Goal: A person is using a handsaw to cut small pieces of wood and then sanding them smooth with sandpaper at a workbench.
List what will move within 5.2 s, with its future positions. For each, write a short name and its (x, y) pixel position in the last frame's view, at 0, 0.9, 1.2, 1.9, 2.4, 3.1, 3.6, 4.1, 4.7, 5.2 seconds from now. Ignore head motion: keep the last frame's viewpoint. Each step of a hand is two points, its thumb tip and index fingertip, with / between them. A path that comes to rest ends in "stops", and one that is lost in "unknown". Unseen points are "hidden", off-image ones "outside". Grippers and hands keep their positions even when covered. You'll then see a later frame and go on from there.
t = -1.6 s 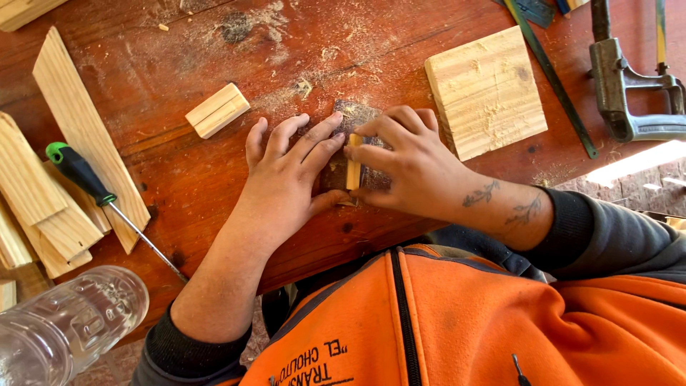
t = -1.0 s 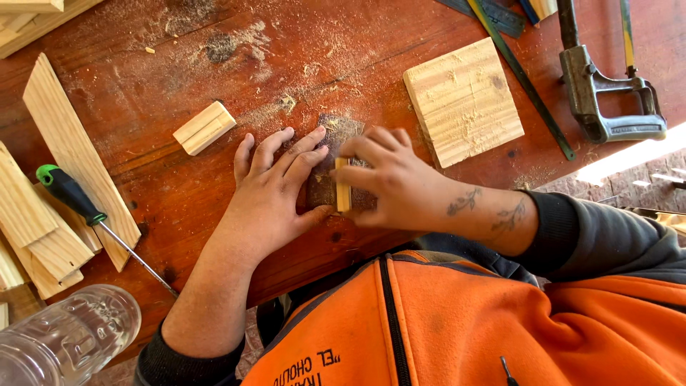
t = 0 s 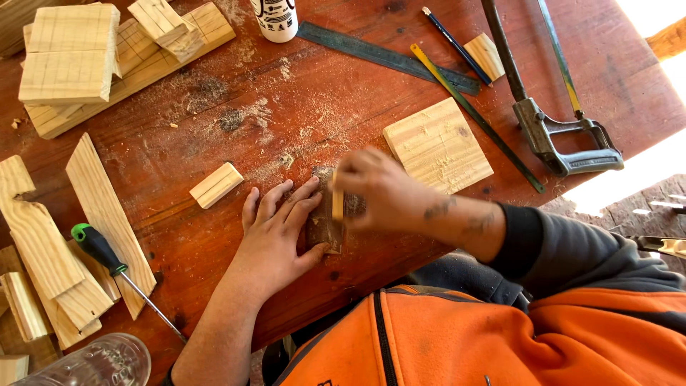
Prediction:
small pine block: (338, 197) (340, 192) (339, 189) (336, 223) (339, 191) (333, 229) (334, 196) (333, 207) (332, 202) (336, 238)
right hand: (338, 222)/(334, 192) (346, 209)/(340, 181) (344, 207)/(336, 173) (337, 243)/(323, 207) (345, 208)/(336, 180) (342, 252)/(321, 222) (334, 215)/(327, 183) (337, 228)/(323, 194) (335, 228)/(326, 194) (352, 262)/(331, 229)

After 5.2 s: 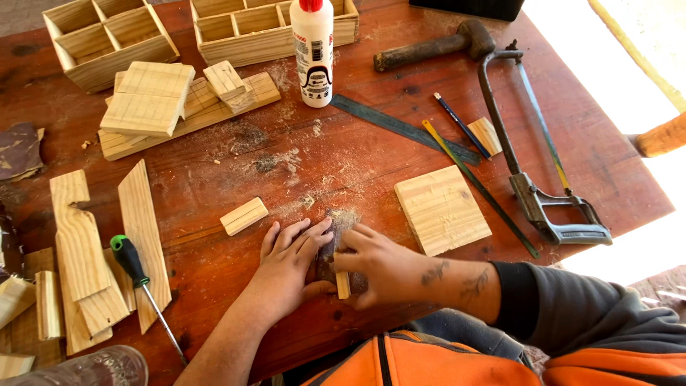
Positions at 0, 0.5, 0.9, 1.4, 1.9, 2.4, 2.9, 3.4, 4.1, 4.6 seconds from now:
small pine block: (342, 280) (342, 270) (340, 254) (345, 221) (360, 227) (341, 256) (339, 267) (339, 269) (344, 225) (360, 225)
left hand: (329, 289)/(329, 239) (333, 291)/(327, 240) (333, 290)/(324, 237) (332, 292)/(323, 240) (333, 282)/(322, 244) (334, 294)/(324, 244) (332, 293)/(321, 241) (332, 293)/(321, 242) (337, 292)/(323, 239) (325, 259)/(320, 232)
right hand: (355, 305)/(338, 270) (354, 297)/(323, 254) (350, 274)/(332, 246) (361, 222)/(339, 207) (385, 211)/(356, 226) (344, 275)/(342, 252) (345, 292)/(340, 260) (345, 293)/(339, 265) (344, 241)/(344, 216) (383, 215)/(354, 222)

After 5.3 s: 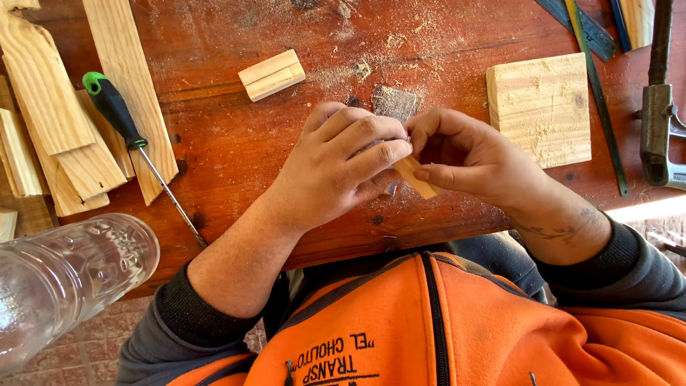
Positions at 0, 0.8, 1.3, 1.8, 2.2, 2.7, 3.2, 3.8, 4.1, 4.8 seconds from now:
small pine block: (414, 176) (408, 131) (400, 129) (396, 139) (395, 147) (393, 151) (402, 134) (410, 111) (415, 151) (399, 135)
left hand: (404, 162)/(407, 150) (386, 187)/(383, 101) (389, 191)/(389, 100) (383, 189)/(387, 97) (385, 190)/(386, 93) (388, 192)/(385, 93) (391, 196)/(385, 96) (392, 171)/(380, 87) (399, 150)/(405, 118) (370, 123)/(377, 123)
right hand: (417, 173)/(417, 150) (405, 134)/(400, 125) (401, 134)/(405, 128) (401, 143)/(397, 134) (399, 157)/(410, 148) (393, 159)/(403, 151) (404, 142)/(414, 138) (414, 123)/(413, 112) (421, 139)/(407, 141) (426, 144)/(401, 128)

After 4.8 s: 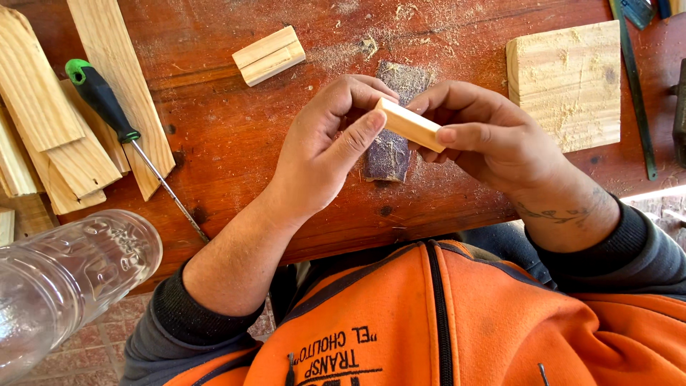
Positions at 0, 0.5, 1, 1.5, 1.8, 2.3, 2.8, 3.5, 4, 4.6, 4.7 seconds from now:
small pine block: (412, 125) (407, 150) (408, 131) (406, 105) (405, 109) (398, 123) (398, 121) (398, 106) (285, 78) (276, 76) (276, 76)
left hand: (380, 115)/(388, 114) (409, 147)/(406, 139) (400, 139)/(400, 95) (393, 171)/(394, 74) (392, 171)/(395, 73) (390, 169)/(392, 72) (393, 174)/(390, 74) (389, 114)/(365, 99) (250, 102)/(226, 37) (244, 90)/(238, 48) (244, 94)/(234, 42)
right hand: (442, 135)/(414, 116) (428, 166)/(422, 136) (415, 147)/(406, 118) (417, 117)/(400, 91) (411, 116)/(403, 103) (398, 130)/(397, 120) (398, 128)/(409, 122) (407, 119)/(391, 84) (300, 80)/(300, 66) (293, 68)/(265, 30) (302, 65)/(259, 21)

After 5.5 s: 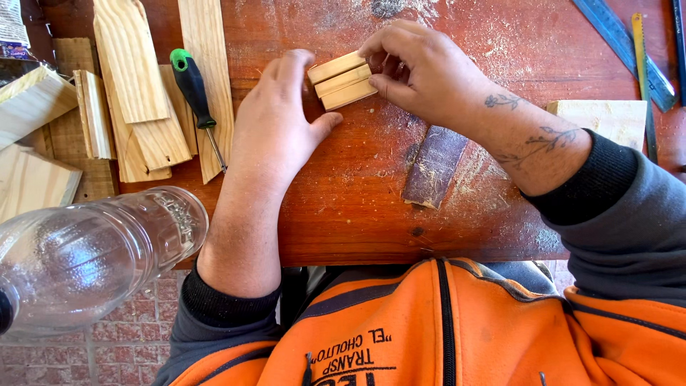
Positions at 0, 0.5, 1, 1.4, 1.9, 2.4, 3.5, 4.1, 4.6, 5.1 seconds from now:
small pine block: (343, 80) (344, 82) (351, 85) (343, 85) (349, 82) (351, 80) (356, 87) (353, 84) stops
small pine block: (336, 66) (338, 66) (336, 66) (344, 65) (345, 69) (348, 67) (355, 73) (350, 71) stops
left hand: (339, 120)/(310, 62) (314, 99)/(303, 95) (317, 86)/(306, 57) (347, 127)/(329, 60) (355, 125)/(324, 53) (346, 117)/(328, 68) (346, 119)/(334, 70) (342, 117)/(325, 65) (338, 116)/(331, 68) (345, 118)/(327, 53)
right hand: (378, 77)/(365, 61) (376, 79)/(370, 75) (371, 114)/(352, 62) (369, 92)/(363, 77) (372, 105)/(366, 49) (379, 96)/(365, 62) (389, 113)/(376, 67) (389, 103)/(369, 58) (386, 102)/(374, 66) (388, 104)/(374, 58)

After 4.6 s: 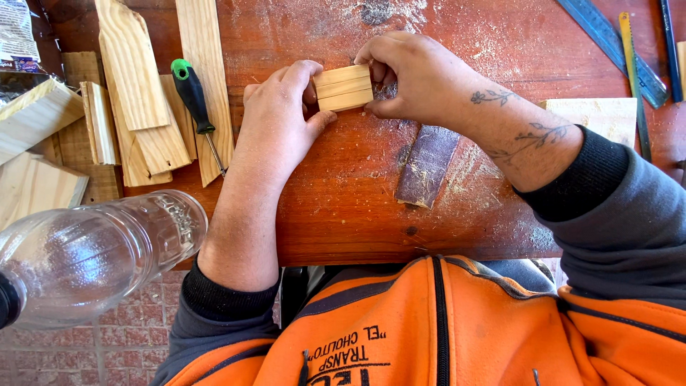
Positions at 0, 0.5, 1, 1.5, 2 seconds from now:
small pine block: (346, 101) (347, 101) (344, 84) (324, 67) (329, 62)
small pine block: (344, 87) (345, 88) (337, 65) (322, 55) (327, 50)
small pine block: (342, 74) (343, 73) (333, 46) (325, 42) (325, 37)
left hand: (330, 121)/(322, 75) (337, 122)/(317, 61) (334, 104)/(311, 41) (315, 83)/(287, 23) (319, 77)/(301, 42)
right hand: (376, 106)/(363, 72) (377, 108)/(363, 64) (366, 97)/(360, 40) (349, 79)/(328, 32) (344, 76)/(329, 27)

